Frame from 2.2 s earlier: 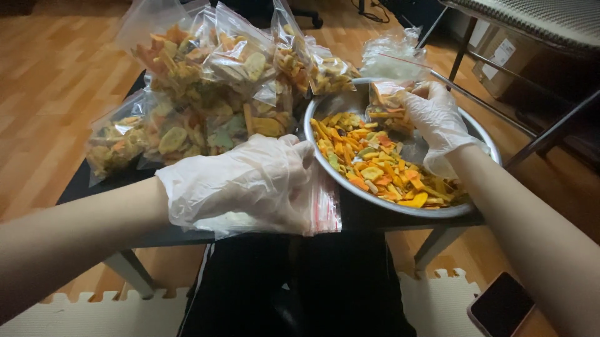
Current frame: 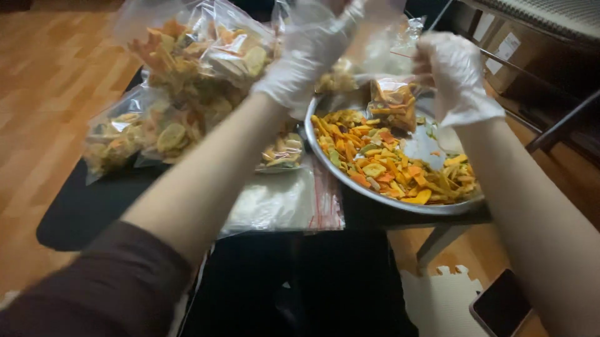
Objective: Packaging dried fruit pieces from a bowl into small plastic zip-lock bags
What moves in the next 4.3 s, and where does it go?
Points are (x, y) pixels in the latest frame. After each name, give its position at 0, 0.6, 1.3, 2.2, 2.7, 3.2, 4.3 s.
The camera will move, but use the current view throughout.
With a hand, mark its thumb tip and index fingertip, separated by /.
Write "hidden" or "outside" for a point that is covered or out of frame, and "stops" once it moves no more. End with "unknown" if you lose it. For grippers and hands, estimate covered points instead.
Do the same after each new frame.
clear zip-lock bag with red seal: (370, 28) (385, 48) (379, 52) (380, 55) (382, 51) stops
left hand: outside (389, 59)/(382, 64) (387, 52)/(383, 59) (380, 65)/(379, 66) (384, 61)/(378, 71) (381, 59)/(376, 72) (374, 55)/(379, 57)
right hand: (422, 55)/(417, 53) (399, 43)/(380, 56) (371, 55)/(379, 59) (379, 55)/(378, 59) (386, 51)/(383, 59) (384, 55)/(380, 59) (392, 38)/(380, 46)

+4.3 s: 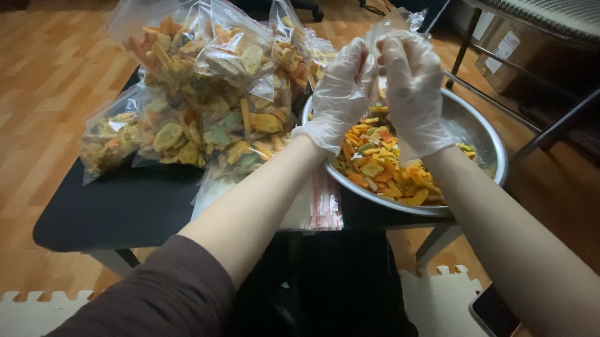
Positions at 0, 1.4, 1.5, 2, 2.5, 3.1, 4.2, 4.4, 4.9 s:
clear zip-lock bag with red seal: (377, 54) (344, 44) (345, 34) (359, 40) (350, 41) (372, 38) (368, 67) (360, 65) (372, 72)
left hand: (372, 59)/(378, 61) (374, 58)/(379, 62) (377, 52)/(373, 55) (385, 42)/(379, 59) (398, 51)/(396, 68) (403, 78)/(399, 91) (360, 89)/(367, 44) (356, 96)/(348, 46) (379, 60)/(379, 46)
right hand: (391, 42)/(378, 50) (420, 35)/(352, 54) (426, 29)/(351, 39) outside/(341, 44) outside/(348, 36) outside/(346, 17) (404, 9)/(368, 42) (430, 1)/(373, 47) (406, 6)/(363, 40)

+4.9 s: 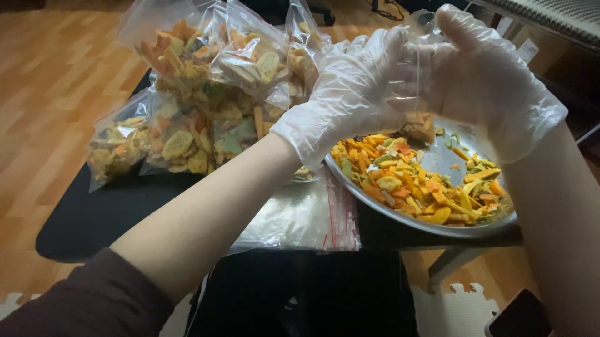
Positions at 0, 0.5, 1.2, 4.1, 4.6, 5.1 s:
clear zip-lock bag with red seal: (398, 80) (398, 80) (366, 88) (392, 90) (394, 81) (398, 75)
handful of dried fruit pieces: hidden hidden hidden (442, 55) (418, 48) (409, 68)
left hand: (408, 67)/(407, 53) (402, 117)/(405, 37) (385, 136)/(381, 95) (397, 85)/(384, 72) (417, 102)/(385, 73) (414, 93)/(383, 67)
right hand: (441, 11)/(391, 46) (435, 13)/(390, 47) (388, 69)/(379, 82) (423, 83)/(417, 64) (414, 57)/(404, 47) (442, 16)/(428, 32)

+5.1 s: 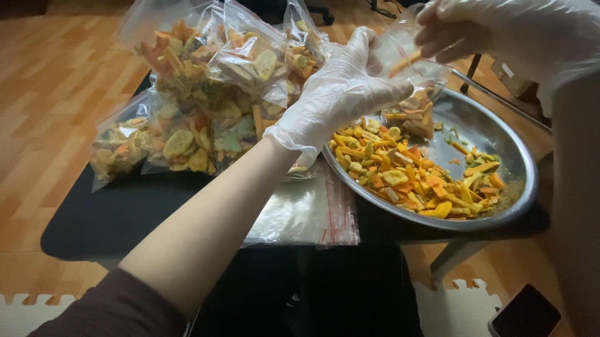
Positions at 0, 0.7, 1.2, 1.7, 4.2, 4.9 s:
clear zip-lock bag with red seal: (392, 70) (382, 68) (392, 74) (404, 77) (394, 106) (382, 94)
handful of dried fruit pieces: hidden (376, 152) (455, 32) (431, 42) hidden hidden
left hand: (408, 88)/(378, 63) (400, 82)/(372, 63) (412, 74)/(383, 61) (435, 90)/(398, 65) (412, 67)/(411, 64) (423, 95)/(421, 63)
right hand: (435, 11)/(422, 28) (380, 172)/(364, 154) (437, 52)/(438, 33) (422, 2)/(420, 24) (417, 86)/(412, 74) (427, 13)/(412, 29)

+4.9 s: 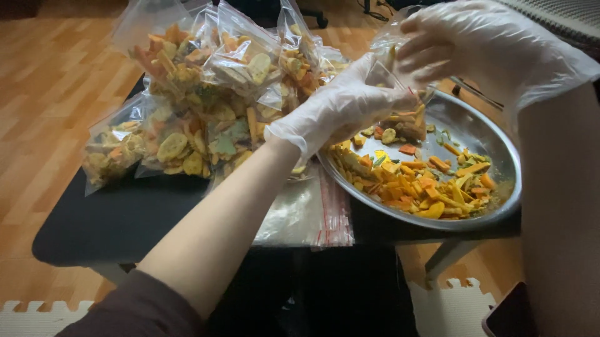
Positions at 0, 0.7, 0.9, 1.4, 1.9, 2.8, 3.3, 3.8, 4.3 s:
clear zip-lock bag with red seal: (375, 98) (365, 86) (364, 85) (375, 83) (388, 68) (391, 66) (387, 72) (383, 65) (378, 68)
left hand: (415, 100)/(413, 68) (399, 76)/(387, 53) (401, 77)/(389, 63) (395, 86)/(398, 42) (412, 68)/(402, 37) (411, 73)/outside (416, 79)/(396, 19) (408, 54)/outside outside/(400, 6)
right hand: (418, 20)/(403, 35) (400, 96)/(397, 87) (401, 99)/(396, 92) (377, 150)/(357, 113) (382, 147)/(365, 145) (398, 34)/(386, 27) (400, 22)/(394, 36) outside (401, 64)/(381, 88)

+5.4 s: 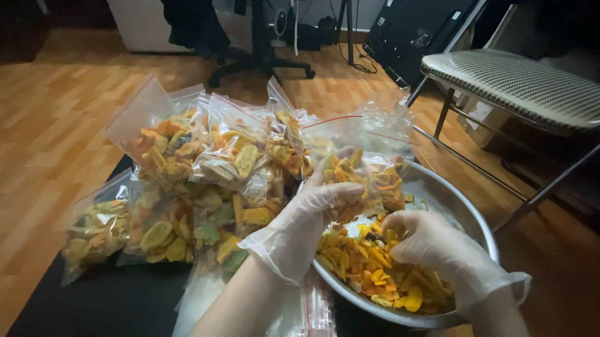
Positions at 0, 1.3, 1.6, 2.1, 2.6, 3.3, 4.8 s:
clear zip-lock bag with red seal: (339, 168) (377, 182) (380, 186) (353, 175) (351, 179) (362, 183) (323, 172)
handful of dried fruit pieces: hidden hidden hidden (372, 237) (393, 215) (370, 129) hidden
left hand: (361, 189)/(357, 150) (374, 213)/(385, 171) (370, 218)/(377, 174) (374, 205)/(361, 157) (365, 197)/(371, 161) (368, 207)/(381, 171) (334, 179)/(334, 163)
right hand: (402, 255)/(380, 239) (413, 116)/(408, 119) (436, 154)/(436, 153) (360, 275)/(363, 253) (384, 221)/(381, 212) (361, 124)/(362, 107) (336, 219)/(329, 214)

